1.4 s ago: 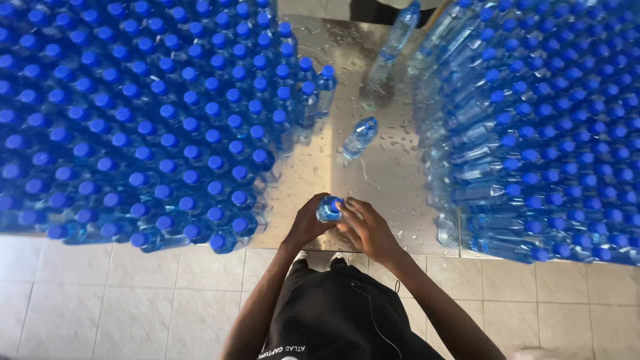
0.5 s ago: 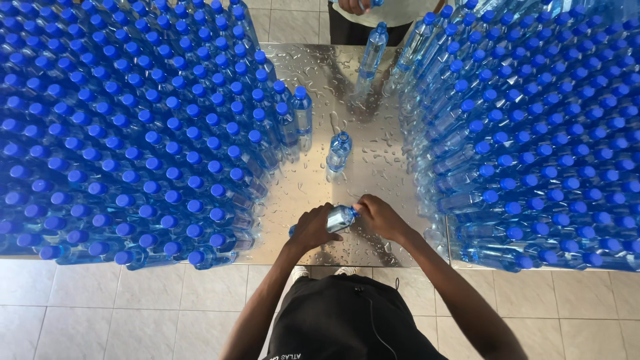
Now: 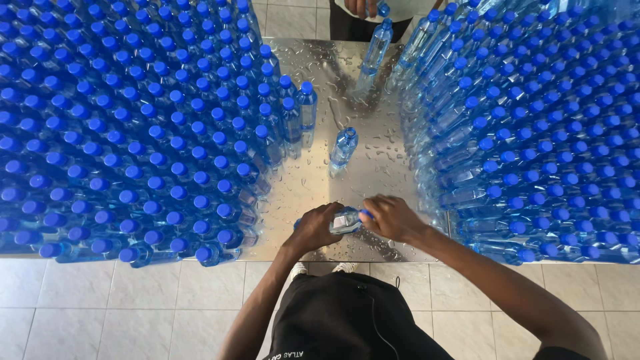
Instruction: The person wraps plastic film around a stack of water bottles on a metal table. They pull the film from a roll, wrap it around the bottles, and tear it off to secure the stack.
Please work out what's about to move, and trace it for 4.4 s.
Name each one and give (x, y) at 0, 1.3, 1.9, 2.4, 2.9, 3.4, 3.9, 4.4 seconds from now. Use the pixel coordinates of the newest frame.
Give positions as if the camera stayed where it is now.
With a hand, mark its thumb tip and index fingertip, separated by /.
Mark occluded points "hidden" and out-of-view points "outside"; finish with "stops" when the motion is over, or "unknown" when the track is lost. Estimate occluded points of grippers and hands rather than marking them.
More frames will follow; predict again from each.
blue-capped water bottle: (336, 222) (444, 235) hidden hidden hidden hidden hidden hidden
blue-capped water bottle: (239, 237) (239, 237) (239, 237) (238, 239) (294, 230) (339, 211) (340, 213) (339, 220)
left hand: (342, 235)/(345, 209) (441, 258)/(447, 218) (323, 249)/(316, 231) (274, 281)/(271, 273) (300, 249)/(269, 226) (351, 224)/(332, 205) (344, 226)/(333, 206) (337, 232)/(339, 209)
right hand: (363, 215)/(368, 212) (449, 239)/(456, 225) (364, 230)/(360, 225) (233, 257)/(240, 224) (293, 243)/(305, 215) (365, 198)/(363, 186) (364, 199)/(362, 192) (366, 214)/(367, 208)

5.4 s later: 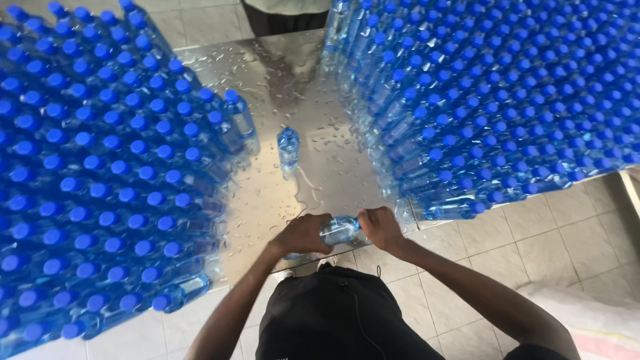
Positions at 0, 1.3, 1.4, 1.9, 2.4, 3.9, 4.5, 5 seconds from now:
blue-capped water bottle: (194, 248) (194, 248) (194, 248) (237, 245) (290, 217) (301, 241) (295, 234) (326, 222)
left hand: (334, 244)/(335, 226) (262, 274)/(252, 263) (258, 281)/(245, 270) (255, 259)/(209, 254) (300, 229)/(281, 217) (308, 260)/(303, 231) (295, 247)/(300, 223) (331, 229)/(329, 206)
right hand: (358, 216)/(367, 229) (242, 250)/(236, 229) (204, 264)/(200, 232) (232, 261)/(237, 230) (308, 204)/(301, 193) (323, 238)/(327, 216) (330, 217)/(334, 221) (353, 202)/(352, 204)

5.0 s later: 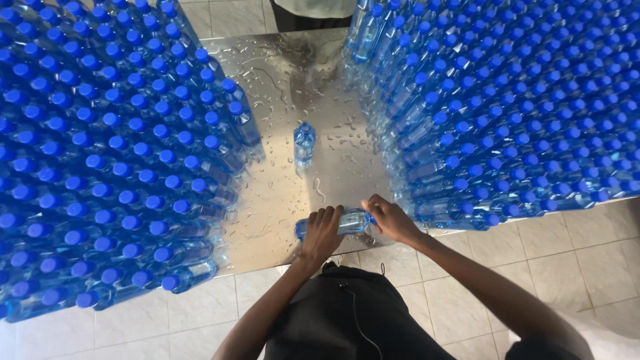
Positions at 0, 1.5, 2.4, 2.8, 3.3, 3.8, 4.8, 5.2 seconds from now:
blue-capped water bottle: (216, 194) (216, 194) (318, 213) (314, 207) (309, 209) (307, 210) (306, 229) (310, 253)
left hand: (340, 232)/(341, 208) (254, 249)/(245, 239) (328, 228)/(314, 205) (311, 226)/(301, 207) (306, 227)/(297, 211) (301, 228)/(294, 214) (319, 243)/(309, 211) (321, 273)/(324, 232)
right hand: (365, 207)/(363, 208) (226, 208)/(220, 178) (326, 235)/(333, 205) (339, 191)/(336, 178) (328, 189)/(324, 184) (324, 191)/(321, 186) (323, 227)/(326, 210) (338, 253)/(340, 228)

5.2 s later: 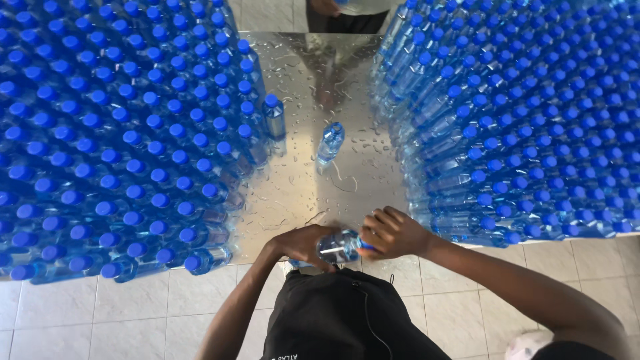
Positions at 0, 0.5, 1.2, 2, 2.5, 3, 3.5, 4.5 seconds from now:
blue-capped water bottle: (332, 248) (347, 220) (392, 159) hidden hidden hidden hidden hidden
blue-capped water bottle: (256, 148) (256, 148) (256, 148) (252, 151) (299, 209) (324, 211) (322, 219) (339, 217)
left hand: (342, 269)/(346, 230) (344, 223)/(355, 208) (394, 183)/(377, 146) (279, 237)/(268, 222) (315, 222)/(289, 185) (322, 228)/(315, 212) (329, 235)/(320, 209) (336, 228)/(347, 211)
right hand: (360, 251)/(364, 227) (378, 209)/(387, 231) (402, 149)/(413, 139) (247, 162)/(258, 141) (311, 225)/(314, 202) (350, 201)/(344, 189) (346, 200)/(359, 218) (365, 223)/(376, 236)

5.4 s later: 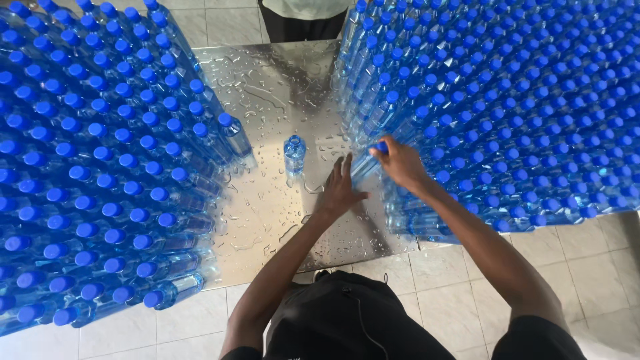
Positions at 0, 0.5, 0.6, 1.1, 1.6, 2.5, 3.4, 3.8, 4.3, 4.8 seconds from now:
blue-capped water bottle: (237, 138) (237, 138) (237, 138) (251, 184) (286, 218) (319, 235) (383, 161) hidden hidden hidden
blue-capped water bottle: hidden hidden hidden hidden hidden hidden hidden hidden (212, 235) (279, 224)
left hand: (369, 198)/(350, 156) (275, 261)/(268, 247) (263, 268)/(254, 251) (268, 242)/(242, 222) (301, 229)/(291, 206) (327, 236)/(328, 221) (356, 207)/(340, 171) (266, 275)/(262, 265) (242, 259)/(203, 250) (288, 239)/(273, 224)
right hand: (372, 153)/(380, 144) (310, 165)/(309, 150) (262, 178)/(265, 152) (241, 192)/(256, 161) (294, 219)/(293, 205) (353, 215)/(358, 231) (386, 148)/(397, 139) (270, 223)/(267, 207) (209, 251)/(215, 218) (299, 211)/(297, 198)

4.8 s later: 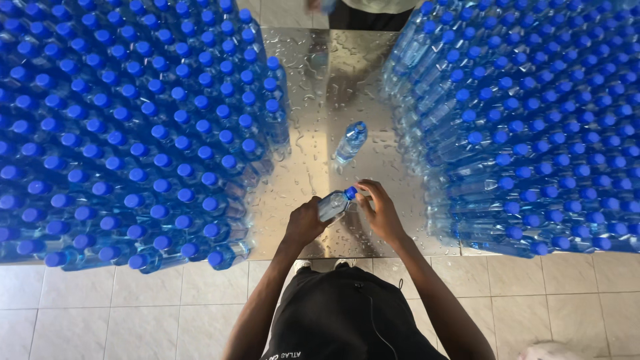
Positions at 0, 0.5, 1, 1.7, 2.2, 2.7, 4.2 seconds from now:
blue-capped water bottle: (331, 206) (336, 210) (342, 213) (333, 223) (364, 231) (440, 179) hidden
left hand: (335, 222)/(321, 205) (336, 223)/(323, 212) (345, 231)/(333, 207) (339, 237)/(338, 214) (367, 240)/(370, 219) (409, 215)/(404, 175) (316, 247)/(312, 220)
right hand: (358, 195)/(356, 182) (366, 202)/(362, 186) (366, 202)/(369, 202) (370, 206)/(380, 226) (406, 214)/(407, 235) (449, 167)/(460, 164) (329, 241)/(329, 223)

